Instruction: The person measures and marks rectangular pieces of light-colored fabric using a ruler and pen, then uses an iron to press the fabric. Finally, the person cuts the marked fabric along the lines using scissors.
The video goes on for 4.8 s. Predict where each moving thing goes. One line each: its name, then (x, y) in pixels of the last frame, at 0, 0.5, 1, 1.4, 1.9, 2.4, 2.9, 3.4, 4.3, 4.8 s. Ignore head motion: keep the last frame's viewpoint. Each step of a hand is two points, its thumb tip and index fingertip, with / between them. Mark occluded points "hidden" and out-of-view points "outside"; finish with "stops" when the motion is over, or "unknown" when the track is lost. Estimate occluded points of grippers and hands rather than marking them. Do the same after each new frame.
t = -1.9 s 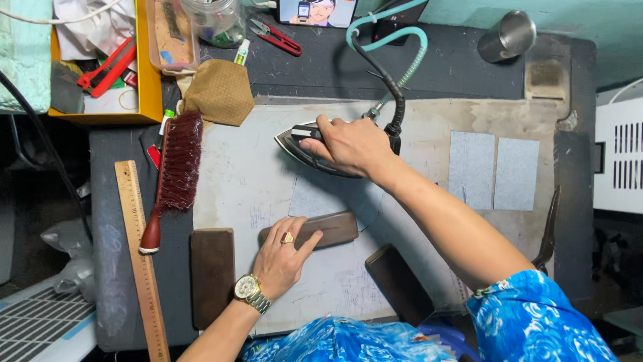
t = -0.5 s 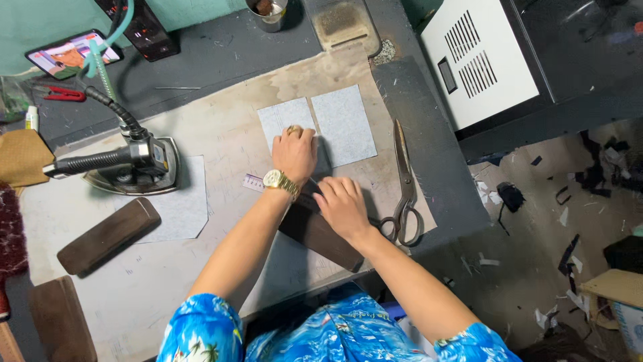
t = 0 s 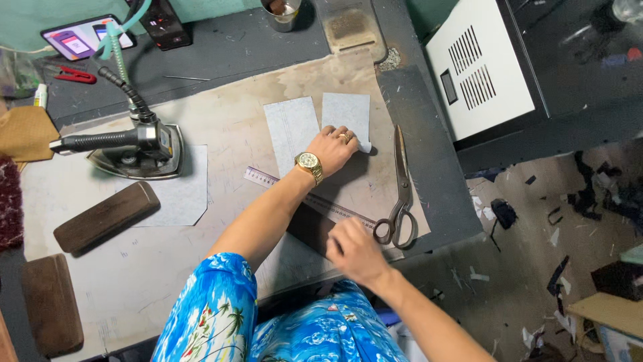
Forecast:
clear plastic ruler: (316, 201) (316, 201) (307, 186) (314, 180) (323, 160) (296, 180) (208, 278) (255, 254) (247, 227) (247, 228)
blue pen: hidden (354, 220) (359, 201) (367, 199) (369, 179) (357, 226) (286, 255) (294, 282) (271, 296) (268, 297)
light blue fabric rectangle: (346, 121) (248, 243) (252, 237) stops
left hand: (356, 149)/(352, 145) (259, 280)/(256, 264) (299, 269)/(299, 256) (325, 269)/(327, 245) (342, 255)/(339, 234) (320, 226)/(319, 217) (216, 308)/(221, 305) (257, 276)/(246, 259) (253, 257)/(250, 217) (252, 257)/(249, 216)
right hand: (332, 245)/(332, 246) (345, 223)/(352, 203) (353, 216)/(356, 207) (359, 213)/(359, 212) (356, 188)/(359, 180) (335, 230)/(342, 222) (268, 261)/(271, 254) (278, 283)/(280, 276) (247, 300)/(255, 295) (245, 301)/(253, 297)

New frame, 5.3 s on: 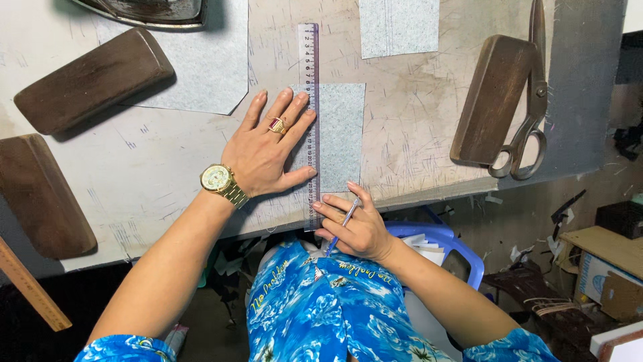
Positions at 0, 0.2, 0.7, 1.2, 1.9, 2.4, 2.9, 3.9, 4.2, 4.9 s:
blue pen: (344, 226) (343, 226) (343, 227) (370, 224) (350, 107) (359, 124) (343, 242) (338, 204) stops
left hand: (315, 169)/(315, 111) (315, 169)/(315, 111) (315, 169)/(315, 112) (312, 183)/(310, 115) stops
right hand: (313, 227)/(321, 223) (313, 227)/(321, 223) (313, 227)/(321, 223) (354, 222)/(344, 195) (338, 109)/(335, 104) (337, 126)/(337, 126) (328, 241)/(318, 229) (310, 209)/(319, 194) stops

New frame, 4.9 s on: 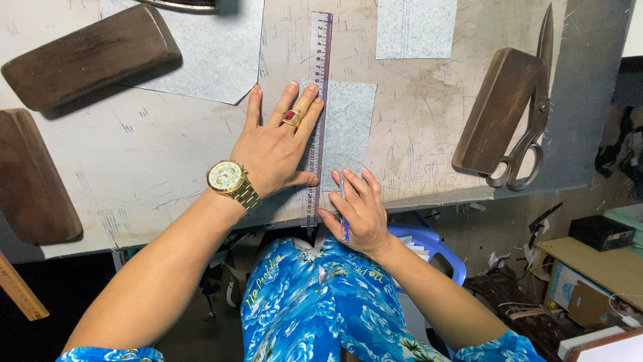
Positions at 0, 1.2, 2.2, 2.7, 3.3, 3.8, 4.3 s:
blue pen: (344, 205) (419, 146) (348, 201) (348, 201) (348, 202) (348, 201) (366, 192)
light blue fabric rectangle: (416, 27) (427, 63) (427, 92) stops
right hand: (314, 207)/(326, 191) (393, 144)/(397, 132) (312, 211)/(331, 190) (311, 211)/(331, 190) (312, 211)/(330, 190) (311, 211)/(331, 190) (348, 185)/(346, 164)

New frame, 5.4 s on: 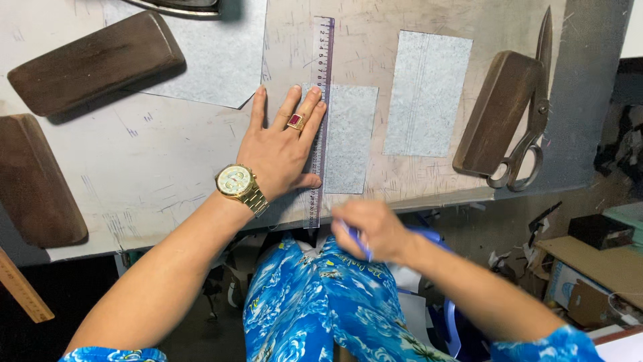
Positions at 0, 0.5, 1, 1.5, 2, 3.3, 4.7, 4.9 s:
blue pen: (354, 235) (346, 211) (345, 211) (345, 211) (345, 210) (345, 210) (354, 176) (352, 202)
right hand: (335, 228)/(327, 221) (315, 215)/(329, 197) (316, 214)/(328, 197) (315, 214)/(328, 196) (314, 215)/(328, 197) (314, 214)/(327, 197) (337, 174)/(332, 168) (338, 205)/(325, 199)

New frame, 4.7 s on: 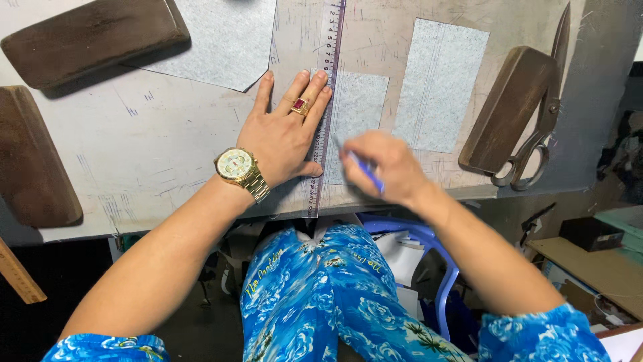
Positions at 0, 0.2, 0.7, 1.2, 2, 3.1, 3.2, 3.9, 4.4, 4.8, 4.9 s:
steam iron: hidden outside outside outside outside (227, 3) (219, 10) outside outside outside outside
dark wooden block: (95, 40) (95, 40) (95, 40) (95, 40) (119, 40) outside outside outside outside outside outside
clear plastic ruler: (325, 107) (324, 108) (323, 112) (274, 170) (187, 190) stops
blue pen: (362, 167) (358, 193) (351, 242) (402, 95) outside outside outside outside outside outside outside
light blue fabric rectangle: (348, 123) (348, 123) (348, 123) (367, 83) outside stops
left hand: (316, 171)/(323, 93) (317, 170)/(324, 92) (316, 174)/(323, 94) (257, 205)/(250, 185) (105, 65)/(114, 31) (61, 35)/outside (60, 32)/outside (43, 19)/outside (71, 6)/outside outside outside
right hand: (345, 164)/(339, 158) (344, 196)/(330, 189) (341, 245)/(332, 233) (379, 101)/(387, 74) outside outside outside outside outside outside outside

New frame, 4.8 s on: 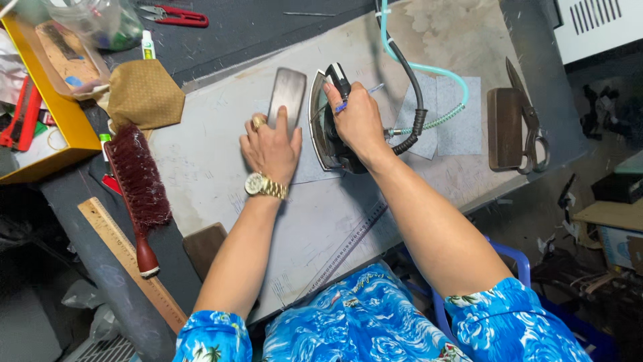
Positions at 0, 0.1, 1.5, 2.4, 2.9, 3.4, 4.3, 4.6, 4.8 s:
steam iron: (340, 123) (338, 118) (393, 140) stops
dark wooden block: (284, 111) (271, 98) (318, 142) (318, 142) (318, 142) (318, 142) hidden hidden hidden
clear plastic ruler: (344, 252) (344, 252) (371, 241) (405, 210) (403, 209) (403, 209) (389, 204) (411, 219) (418, 220)
blue pen: (359, 98) (358, 95) (465, 177) (486, 226) (482, 220) (475, 220) (453, 218) (456, 217) (452, 210)
light blue fabric rectangle: (418, 119) (418, 119) (445, 165) (434, 198) stops
left hand: (298, 130)/(282, 110) (290, 126)/(274, 105) (373, 250)/(360, 236) (391, 209)/(391, 203) (389, 210)/(390, 202) (388, 208)/(390, 202) (394, 238)/(386, 226) (410, 234)/(380, 219) (421, 231)/(404, 209)
right hand: (325, 85)/(340, 104) (326, 86)/(341, 105) (449, 184)/(448, 178) (476, 235)/(462, 221) (462, 218)/(460, 216) (454, 216)/(454, 217) (433, 214)/(431, 214) (436, 215)/(435, 213) (434, 207)/(434, 204)

